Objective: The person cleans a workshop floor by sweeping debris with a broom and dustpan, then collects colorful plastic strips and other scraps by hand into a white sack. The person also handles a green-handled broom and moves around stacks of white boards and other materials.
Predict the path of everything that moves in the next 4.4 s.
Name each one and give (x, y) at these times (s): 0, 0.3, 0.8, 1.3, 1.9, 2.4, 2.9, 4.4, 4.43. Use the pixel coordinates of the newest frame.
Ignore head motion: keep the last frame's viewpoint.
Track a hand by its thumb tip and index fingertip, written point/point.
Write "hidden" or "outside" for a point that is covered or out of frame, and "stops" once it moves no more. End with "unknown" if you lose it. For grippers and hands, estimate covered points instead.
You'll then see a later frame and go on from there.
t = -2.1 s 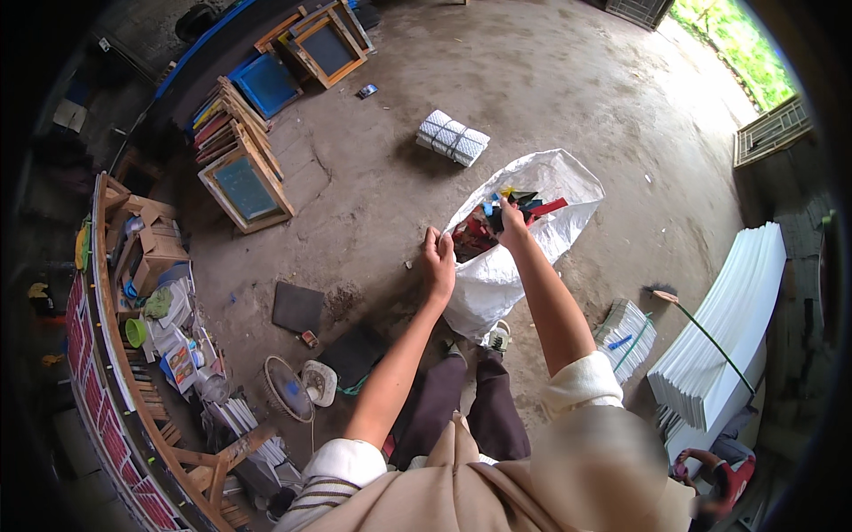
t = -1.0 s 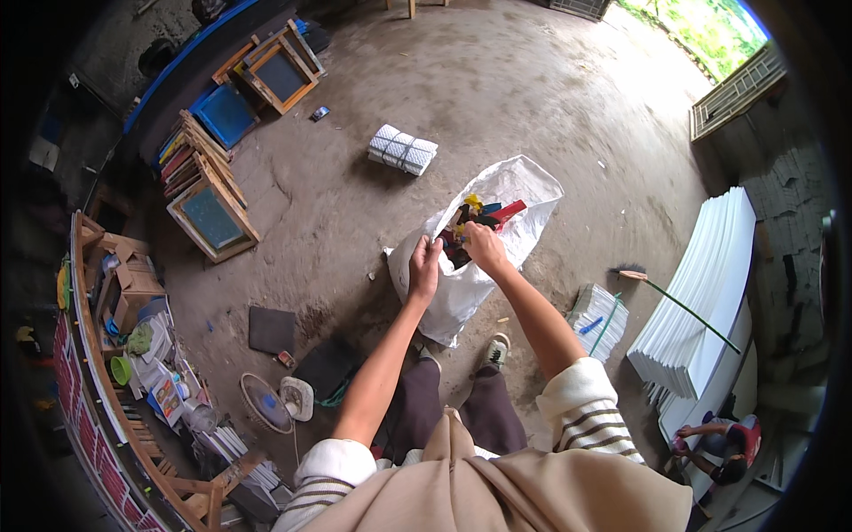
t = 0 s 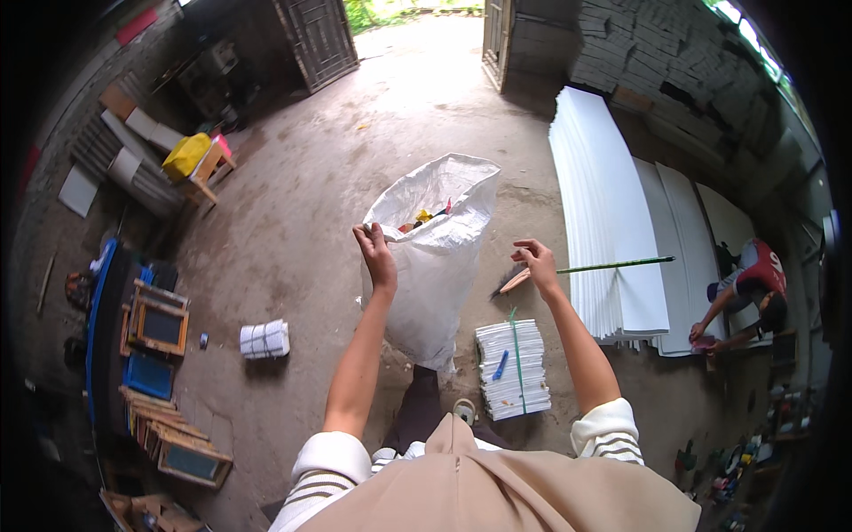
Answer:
white woven sack: (429, 259) (481, 199) (538, 193) (560, 205) (526, 136) (483, 76) (485, 45) (577, 44) (577, 48)
green-handled broom: (592, 267) (592, 267) (592, 267) (600, 283) (580, 179) (551, 89) (535, 60) (601, 49) (602, 51)
left hand: (373, 226)/(375, 232) (453, 169)/(453, 175) (517, 155)/(515, 159) (558, 167)/(556, 172) (496, 86)/(499, 92) (503, 52)/(503, 57) (497, 27)/(498, 31) (574, 31)/(574, 33) (575, 35)/(574, 38)
right hand: (521, 252)/(515, 246) (581, 254)/(577, 250) (621, 274)/(621, 273) (637, 272)/(640, 280) (592, 137)/(594, 143) (556, 57)/(558, 60) (542, 33)/(543, 37) (603, 34)/(607, 38) (604, 35)/(608, 40)

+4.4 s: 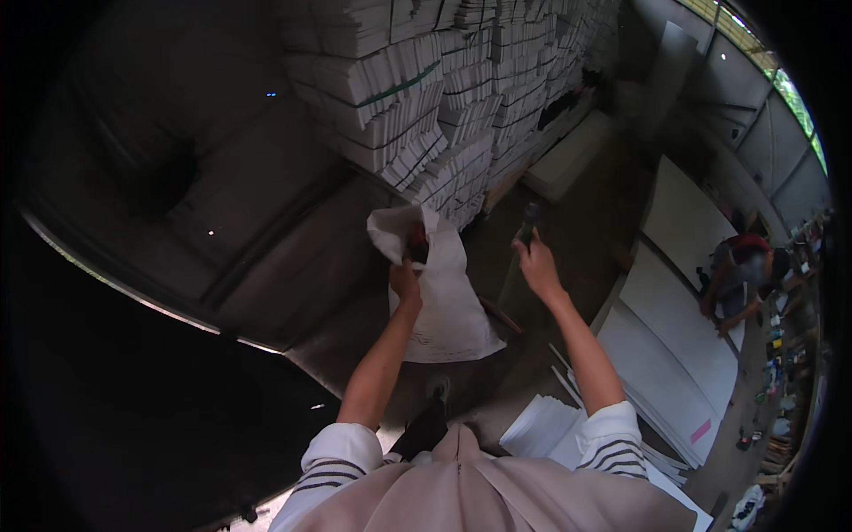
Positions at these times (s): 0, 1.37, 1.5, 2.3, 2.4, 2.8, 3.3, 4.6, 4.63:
white woven sack: (439, 295) (428, 327) stops
green-handled broom: (513, 273) (502, 441) (467, 456) (329, 497) (322, 489) (328, 430) (322, 367) (293, 281) (292, 281)
dark metal door with rusty bars: (146, 392) (146, 392) (146, 392) (146, 392) (146, 392) (188, 339) (190, 259) (183, 247) (183, 247)
left hand: (407, 261)/(409, 267) (367, 466)/(364, 455) (323, 490)/(321, 481) (268, 470)/(239, 447) (271, 467)/(241, 443) (294, 407)/(251, 383) (248, 313)/(222, 295) (238, 252)/(222, 224) (236, 254)/(221, 227)
right hand: (518, 244)/(524, 236) (511, 413)/(509, 400) (472, 429)/(470, 414) (317, 481)/(324, 474) (314, 476)/(321, 464) (322, 409)/(340, 408) (317, 330)/(340, 337) (268, 240)/(277, 235) (265, 242)/(274, 236)

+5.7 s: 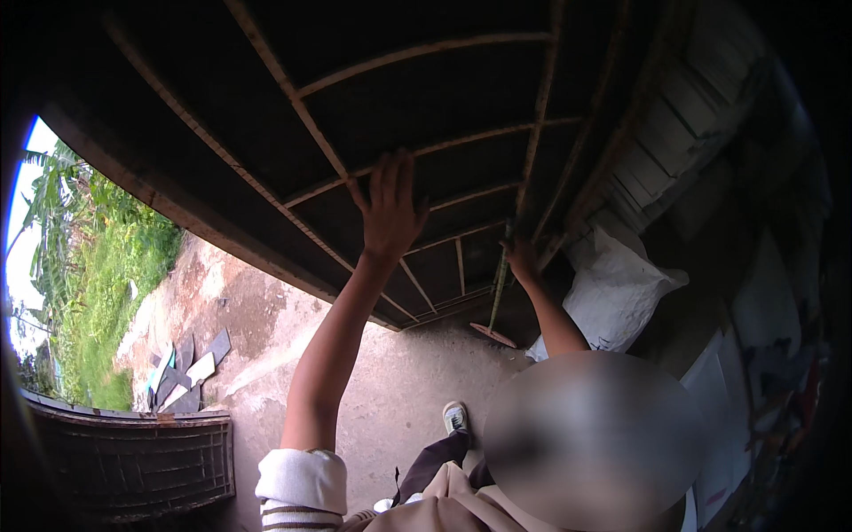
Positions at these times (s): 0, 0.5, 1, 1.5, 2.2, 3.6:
green-handled broom: (501, 282) (498, 284) (504, 323) (497, 293) (506, 288) (539, 449)
left hand: (426, 197)/(405, 157) (428, 196)/(403, 154) (426, 193)/(399, 152) (424, 191)/(398, 151) (427, 186)/(415, 143) outside/(543, 527)
right hand: (499, 240)/(510, 236) (497, 243)/(495, 244) (495, 266)/(494, 268) (492, 243)/(490, 242) (506, 240)/(516, 226) outside

